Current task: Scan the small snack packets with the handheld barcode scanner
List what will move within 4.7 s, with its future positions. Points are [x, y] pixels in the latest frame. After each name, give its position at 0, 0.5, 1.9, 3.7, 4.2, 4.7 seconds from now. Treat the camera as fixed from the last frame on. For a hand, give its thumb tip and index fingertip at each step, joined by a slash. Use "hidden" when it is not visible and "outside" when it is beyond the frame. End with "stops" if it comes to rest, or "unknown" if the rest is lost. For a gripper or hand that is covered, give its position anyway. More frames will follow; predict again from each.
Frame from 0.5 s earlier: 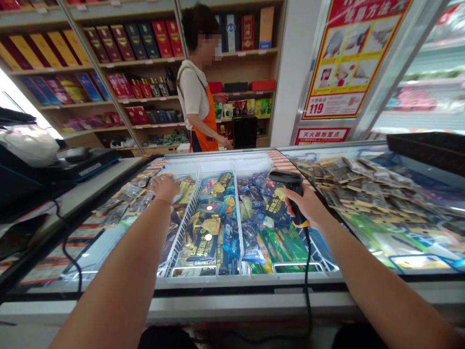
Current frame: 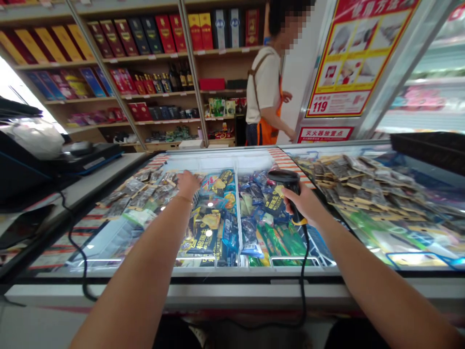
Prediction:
black and yellow barcode scanner: [289, 188] [288, 189] [294, 186] [280, 182] [290, 186] [288, 187]
small clear and tan snack packet: [177, 178] [239, 173] [245, 174] hidden hidden hidden
left hand: [204, 178]/[194, 176] [238, 175]/[234, 173] [246, 180]/[243, 175] [186, 184]/[170, 180] [193, 179]/[186, 177] unknown
right hand: [277, 190]/[287, 188] [277, 193]/[285, 191] [282, 188]/[289, 190] [269, 185]/[279, 184] [278, 190]/[287, 189] [276, 193]/[285, 191]

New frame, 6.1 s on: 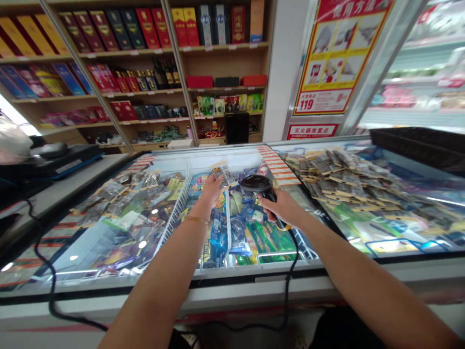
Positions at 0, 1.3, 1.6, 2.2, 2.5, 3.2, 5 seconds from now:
black and yellow barcode scanner: [263, 189] [429, 165] [365, 167] [268, 177] [271, 183] [271, 184] [280, 178]
right hand: [258, 200]/[262, 200] [403, 164]/[417, 167] [345, 167]/[358, 170] [256, 179]/[267, 179] [259, 188]/[268, 185] [261, 190]/[270, 187] [270, 183]/[277, 187]

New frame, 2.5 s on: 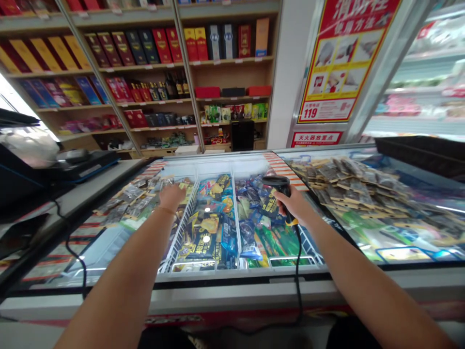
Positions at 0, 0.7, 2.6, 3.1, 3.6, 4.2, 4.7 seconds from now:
black and yellow barcode scanner: [282, 189] [281, 190] [291, 185] [433, 173] [453, 172] [285, 180] [279, 190]
small clear and tan snack packet: hidden [240, 190] hidden [319, 159] hidden hidden hidden
left hand: [190, 186]/[184, 187] [235, 185]/[228, 187] unknown
right hand: [271, 194]/[279, 192] [272, 196]/[280, 193] [281, 189]/[288, 194] [404, 172]/[416, 180] [422, 171]/[434, 181] [274, 182]/[282, 186] [268, 194]/[274, 194]

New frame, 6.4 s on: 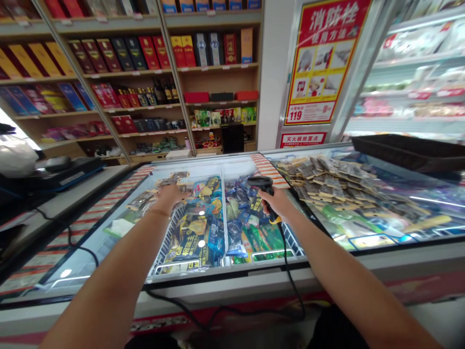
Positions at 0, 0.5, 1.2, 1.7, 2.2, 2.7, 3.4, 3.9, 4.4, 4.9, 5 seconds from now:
black and yellow barcode scanner: [265, 189] [264, 189] [260, 190] [261, 191] [295, 180] [384, 178] [295, 177] [262, 189] [267, 191] [261, 193] [261, 193]
small clear and tan snack packet: hidden [224, 170] [231, 176] [231, 175] [243, 175] [327, 150] hidden hidden hidden hidden hidden
small clear and tan snack packet: hidden hidden hidden hidden hidden hidden hidden [178, 200] [225, 175] [231, 179] [230, 179]
right hand: [256, 192]/[262, 193] [255, 193]/[261, 194] [252, 198]/[259, 199] [253, 197]/[259, 199] [283, 184]/[292, 186] [367, 178]/[376, 183] [283, 178]/[291, 181] [252, 193]/[260, 193] [256, 194]/[263, 194] [253, 199]/[261, 201] [252, 200]/[261, 202]

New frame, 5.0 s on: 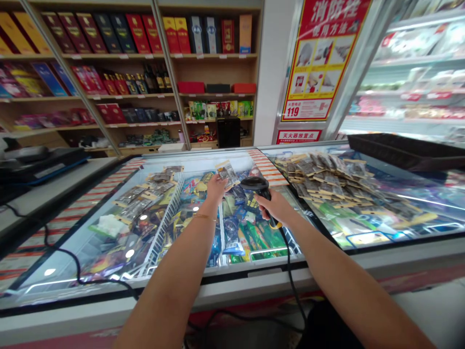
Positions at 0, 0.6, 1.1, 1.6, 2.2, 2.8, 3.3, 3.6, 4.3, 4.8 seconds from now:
black and yellow barcode scanner: [260, 190] [268, 186] [380, 167] [397, 165] [281, 171] [269, 184] [270, 185] [266, 186] [263, 188] [266, 185]
small clear and tan snack packet: [227, 174] [228, 174] [293, 151] hidden hidden hidden hidden hidden hidden hidden
small clear and tan snack packet: hidden hidden hidden hidden hidden hidden [206, 165] [231, 175] hidden hidden
left hand: [230, 180]/[226, 176] [232, 179]/[227, 177] [290, 151]/[285, 149] [327, 148]/[321, 141] [203, 173]/[197, 167] [168, 178]/[148, 175] [206, 167]/[198, 163] [233, 175]/[227, 173] unknown
right hand: [252, 197]/[260, 199] [258, 190]/[264, 191] [360, 167]/[372, 170] [376, 165]/[389, 169] [272, 172]/[279, 173] [260, 187]/[268, 187] [259, 188]/[267, 188] [256, 191]/[263, 194] [254, 196]/[262, 199] [257, 191]/[265, 194]

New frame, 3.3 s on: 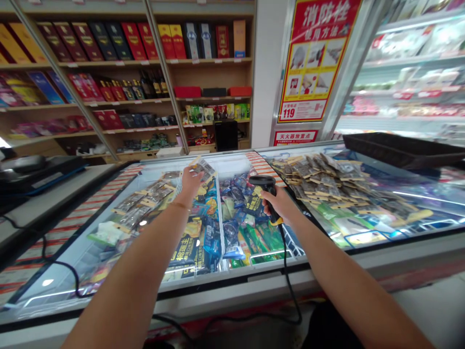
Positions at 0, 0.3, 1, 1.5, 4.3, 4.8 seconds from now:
small clear and tan snack packet: [204, 170] [229, 179] hidden hidden [225, 177] [226, 178]
left hand: [204, 172]/[196, 168] [231, 179]/[225, 177] unknown
right hand: [257, 192]/[265, 191] [255, 195]/[262, 197] [252, 200]/[260, 203] [255, 195]/[263, 197] [256, 198]/[262, 200] [253, 202]/[260, 203]

